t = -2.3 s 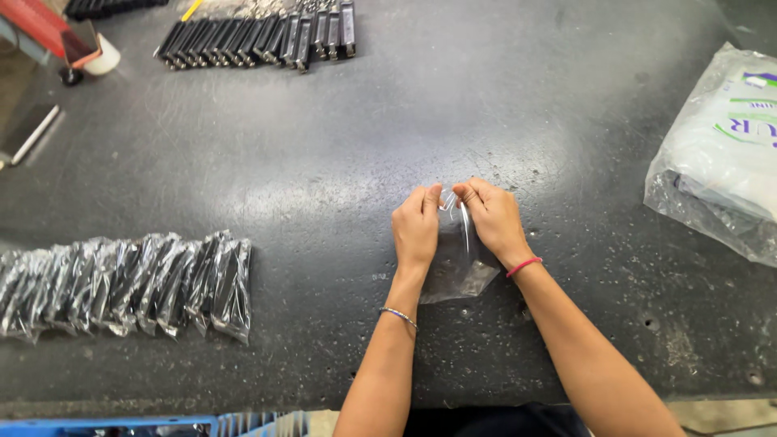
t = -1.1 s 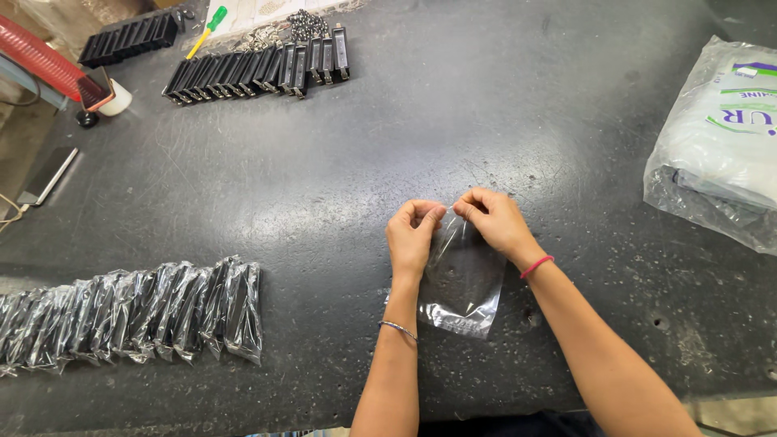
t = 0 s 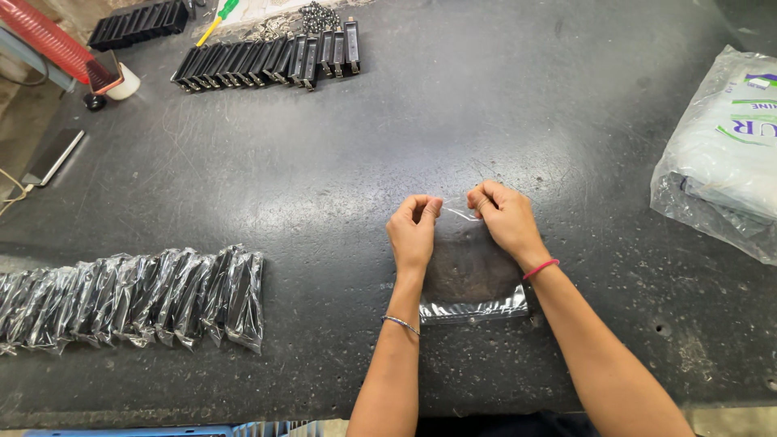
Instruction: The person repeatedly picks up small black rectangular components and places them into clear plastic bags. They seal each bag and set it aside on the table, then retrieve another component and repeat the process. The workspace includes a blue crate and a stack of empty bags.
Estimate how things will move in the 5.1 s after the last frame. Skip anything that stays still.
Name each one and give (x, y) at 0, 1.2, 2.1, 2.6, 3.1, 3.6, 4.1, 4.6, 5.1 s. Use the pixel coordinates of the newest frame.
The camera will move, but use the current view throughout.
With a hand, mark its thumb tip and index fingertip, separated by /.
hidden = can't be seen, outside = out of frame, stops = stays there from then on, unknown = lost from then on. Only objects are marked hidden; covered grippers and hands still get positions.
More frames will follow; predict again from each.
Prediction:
clear plastic bag: (469, 265) (473, 269) (473, 256) (479, 268) (459, 275) (537, 193) (540, 192) (461, 212) (419, 223)
left hand: (436, 198)/(434, 202) (443, 195)/(446, 206) (419, 197)/(415, 217) (402, 188)/(416, 201) (417, 189)/(428, 203) (524, 241)/(521, 259) (525, 248)/(517, 270) (401, 190)/(422, 195) (373, 202)/(368, 203)
right hand: (471, 192)/(471, 204) (466, 196)/(466, 207) (486, 190)/(476, 200) (483, 187)/(479, 202) (454, 241)/(435, 238) (507, 170)/(505, 145) (478, 183)/(522, 146) (435, 238)/(456, 169) (427, 267)/(422, 208)

